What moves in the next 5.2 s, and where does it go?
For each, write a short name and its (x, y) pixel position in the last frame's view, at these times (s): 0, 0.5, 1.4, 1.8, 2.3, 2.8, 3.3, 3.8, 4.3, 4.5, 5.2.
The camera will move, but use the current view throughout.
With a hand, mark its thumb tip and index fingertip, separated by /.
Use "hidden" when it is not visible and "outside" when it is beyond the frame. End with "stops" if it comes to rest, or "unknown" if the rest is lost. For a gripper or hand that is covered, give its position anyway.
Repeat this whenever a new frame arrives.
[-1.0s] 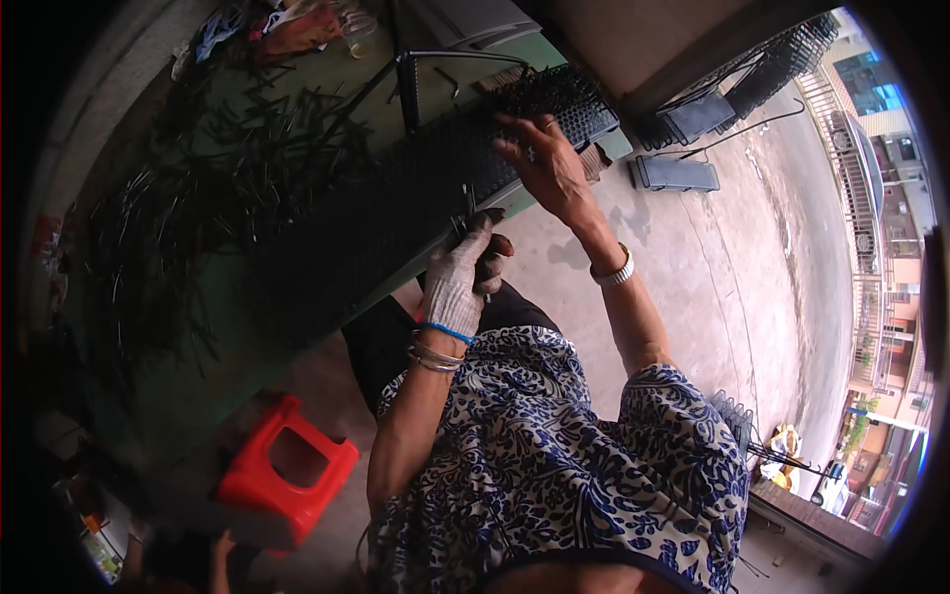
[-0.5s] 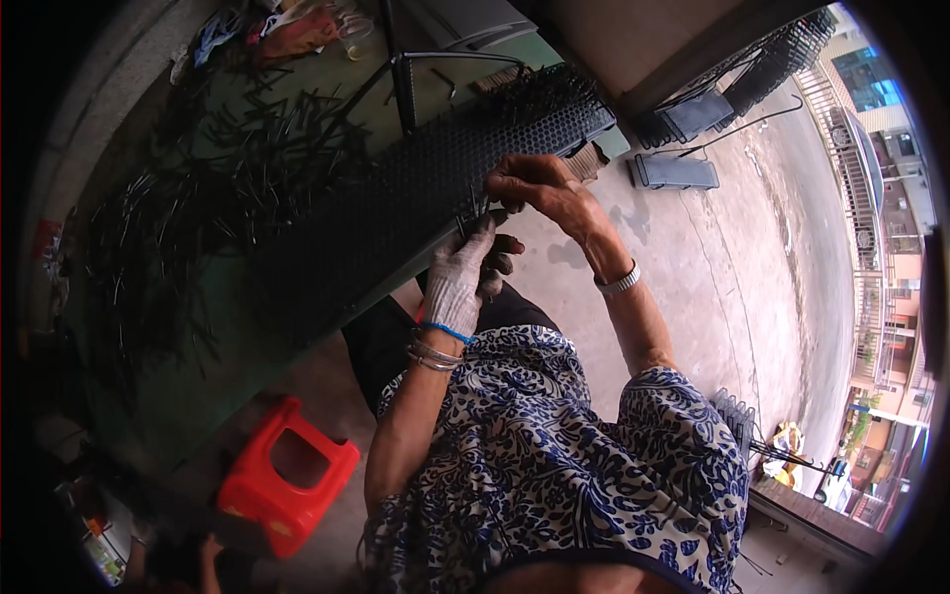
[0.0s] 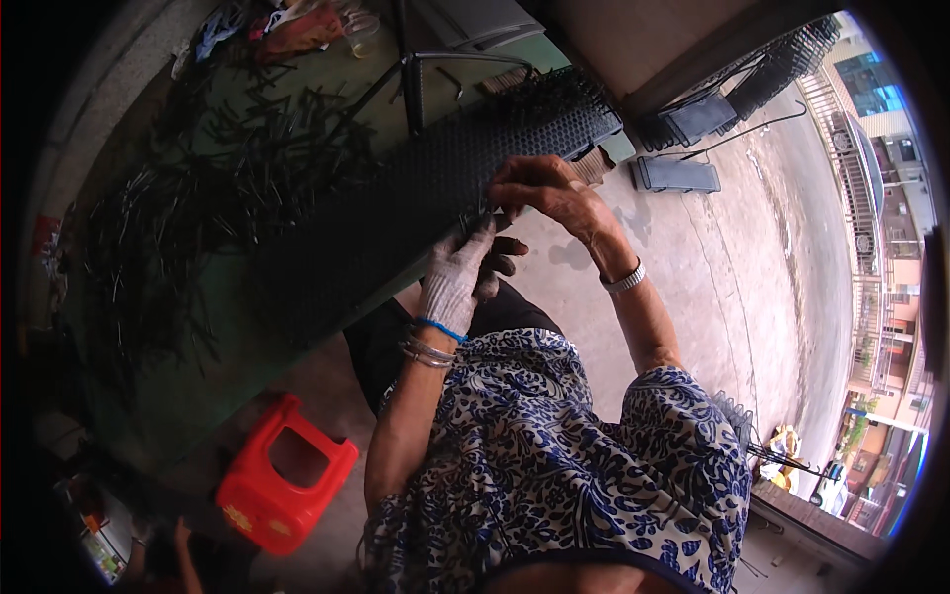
short black plastic tube: (488, 205) (517, 93) (500, 87) (499, 84) (494, 82) (493, 88) hidden hidden hidden hidden hidden
short black plastic tube: hidden hidden hidden hidden hidden hidden hidden (495, 208) (496, 202) (549, 138) hidden
left hand: (487, 215)/(502, 222) (469, 225)/(483, 228) (469, 229)/(484, 229) (473, 230)/(490, 231) (477, 228)/(495, 231) (477, 220)/(496, 220) (484, 213)/(498, 213) (498, 216)/(508, 219) (493, 215)/(505, 216) (481, 212)/(495, 211) (486, 215)/(507, 219)
right hand: (499, 187)/(497, 192) (520, 97)/(521, 94) (507, 92)/(507, 87) (503, 92)/(506, 87) (498, 94)/(499, 81) (495, 101)/(494, 90) (492, 184)/(486, 181) (506, 200)/(495, 195) (515, 183)/(507, 186) (555, 133)/(552, 133) (533, 116)/(530, 103)

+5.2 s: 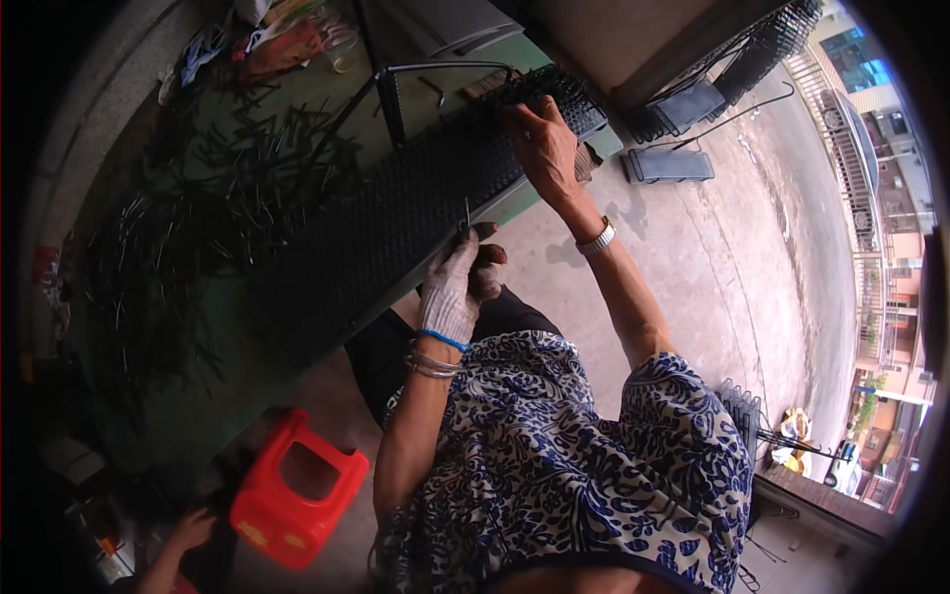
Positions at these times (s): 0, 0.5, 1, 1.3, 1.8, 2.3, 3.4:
bunch of short black plastic tubes: (465, 218) (480, 226) (490, 235) (494, 230) (505, 221) hidden hidden
short black plastic tube: hidden (485, 216) (562, 105) (554, 105) hidden hidden hidden
left hand: (468, 227)/(490, 229) (483, 229)/(501, 232) (502, 239)/(518, 241) (504, 236)/(522, 239) (513, 229)/(531, 232) (512, 235)/(524, 237) (292, 290)/(318, 273)
right hand: (511, 123)/(507, 110) (495, 204)/(489, 199) (562, 110)/(566, 109) (552, 111)/(554, 108) (525, 147)/(532, 147) (563, 113)/(564, 111) (511, 108)/(511, 98)

